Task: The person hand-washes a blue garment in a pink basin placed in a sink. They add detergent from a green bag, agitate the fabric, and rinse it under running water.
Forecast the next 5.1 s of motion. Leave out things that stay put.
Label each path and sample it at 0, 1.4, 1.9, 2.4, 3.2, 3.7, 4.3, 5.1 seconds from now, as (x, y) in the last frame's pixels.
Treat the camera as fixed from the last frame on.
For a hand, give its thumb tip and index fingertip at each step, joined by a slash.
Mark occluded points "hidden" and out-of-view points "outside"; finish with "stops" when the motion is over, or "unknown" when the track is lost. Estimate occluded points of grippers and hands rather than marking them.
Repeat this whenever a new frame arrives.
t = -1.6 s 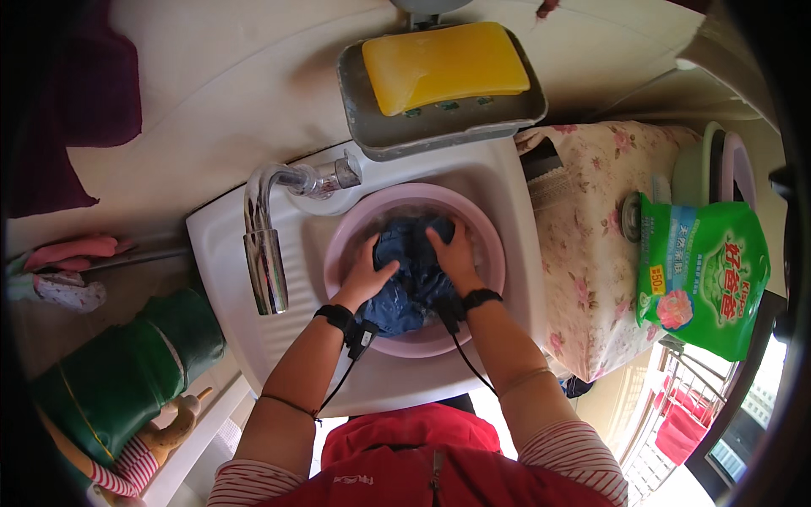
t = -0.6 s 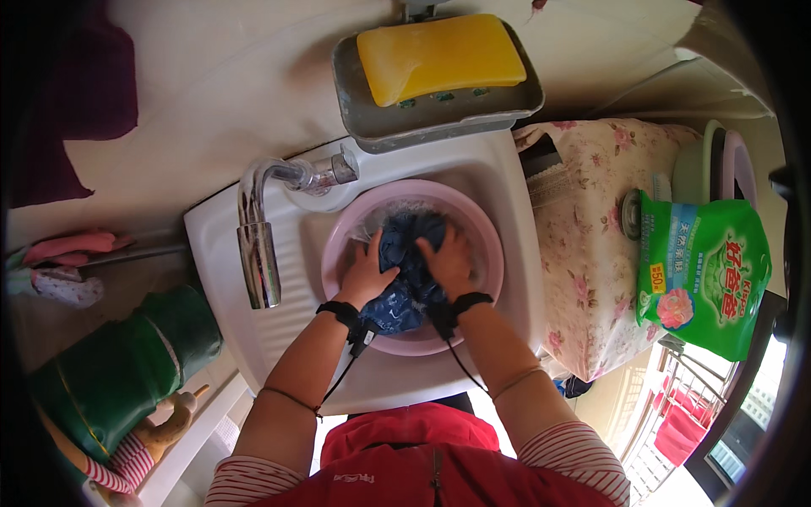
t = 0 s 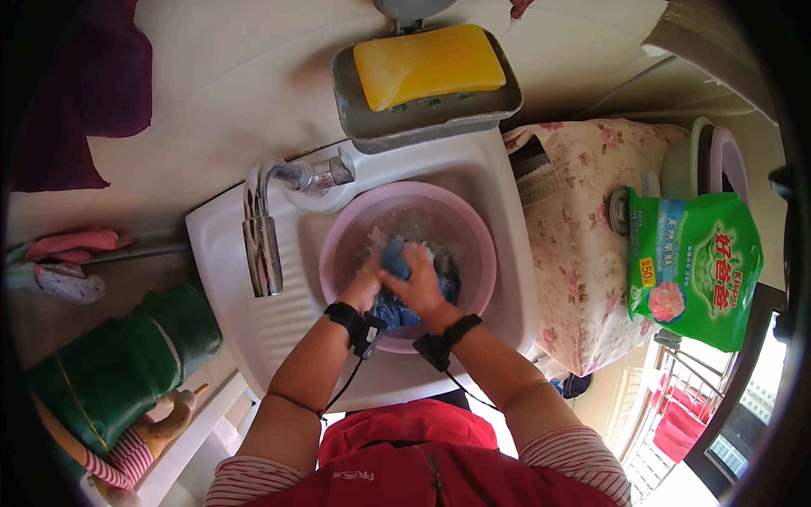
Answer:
blue garment: (403, 281) (404, 281) (408, 285) (401, 281) (400, 271) (420, 294) (405, 264) (405, 272)
left hand: (389, 248)/(402, 246) (395, 272)/(388, 240) (394, 250)/(397, 251) (385, 272)/(386, 241) (416, 296)/(422, 269) (423, 336)/(417, 266) (411, 325)/(398, 272) (394, 298)/(392, 274)
right hand: (385, 275)/(399, 252) (412, 263)/(426, 235) (398, 250)/(413, 232) (417, 249)/(423, 227) (429, 285)/(427, 269) (427, 350)/(418, 310) (415, 270)/(435, 225) (408, 265)/(419, 249)

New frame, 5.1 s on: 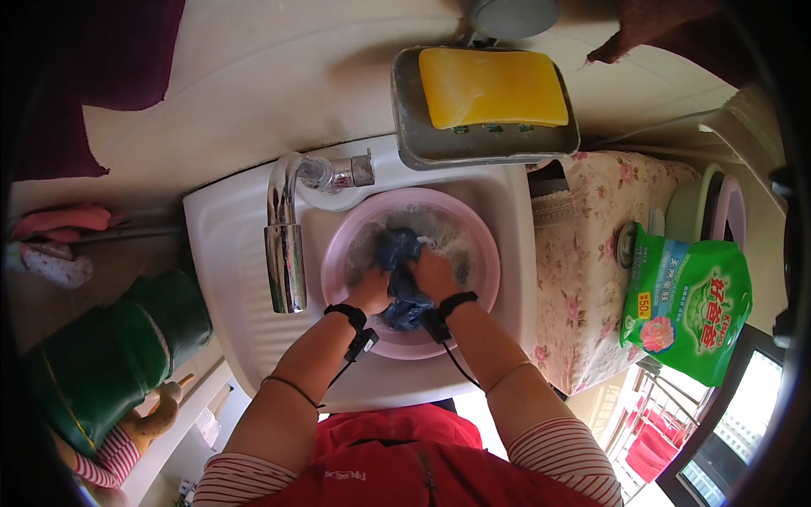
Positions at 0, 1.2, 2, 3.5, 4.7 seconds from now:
blue garment: (403, 275) (407, 278) (414, 270) (530, 293) (420, 324)
left hand: (390, 300)/(389, 276) (393, 300)/(420, 284) (396, 297)/(423, 276) (451, 313)/(456, 250) (376, 343)/(338, 266)
right hand: (408, 268)/(420, 253) (424, 295)/(450, 248) (438, 262)/(449, 238) (646, 375)/(620, 322) (426, 331)/(427, 285)

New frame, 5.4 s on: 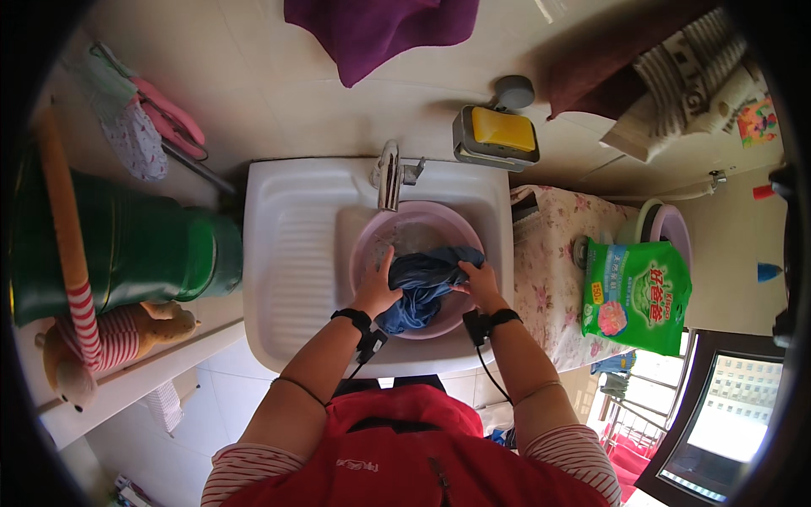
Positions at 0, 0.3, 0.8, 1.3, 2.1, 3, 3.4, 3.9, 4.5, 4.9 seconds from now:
blue garment: (422, 283) (413, 284) (407, 284) (419, 282) (424, 288) (426, 289) (416, 301) (421, 282) (427, 271) (415, 268)
left hand: (400, 290)/(392, 252) (412, 309)/(398, 281) (406, 308)/(402, 282) (411, 310)/(395, 271) (411, 317)/(402, 277) (399, 314)/(404, 280) (402, 314)/(405, 280) (393, 295)/(401, 276) (410, 254)/(438, 268) (412, 290)/(410, 269)
right hand: (459, 261)/(466, 254) (425, 265)/(450, 241) (407, 285)/(409, 265) (428, 254)/(442, 251) (438, 273)/(447, 260) (437, 269)/(442, 253) (410, 283)/(411, 263) (449, 245)/(447, 248) (473, 272)/(453, 272) (449, 265)/(451, 263)

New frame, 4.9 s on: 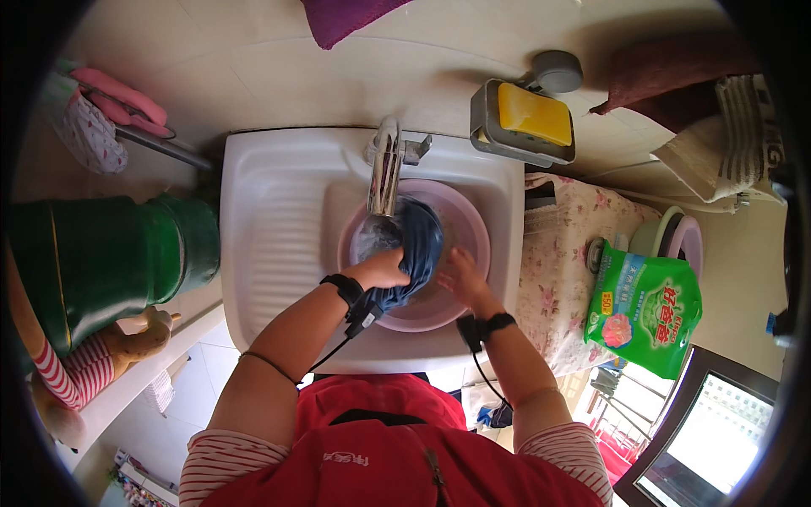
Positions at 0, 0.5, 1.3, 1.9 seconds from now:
blue garment: (412, 253) (403, 268) (402, 280) (405, 270)
left hand: (407, 280)/(406, 254) (387, 308)/(405, 289) (390, 289)/(396, 266) (382, 279)/(385, 268)
right hand: (449, 252)/(452, 247) (389, 240)/(421, 211) (397, 251)/(409, 231) (402, 265)/(408, 246)

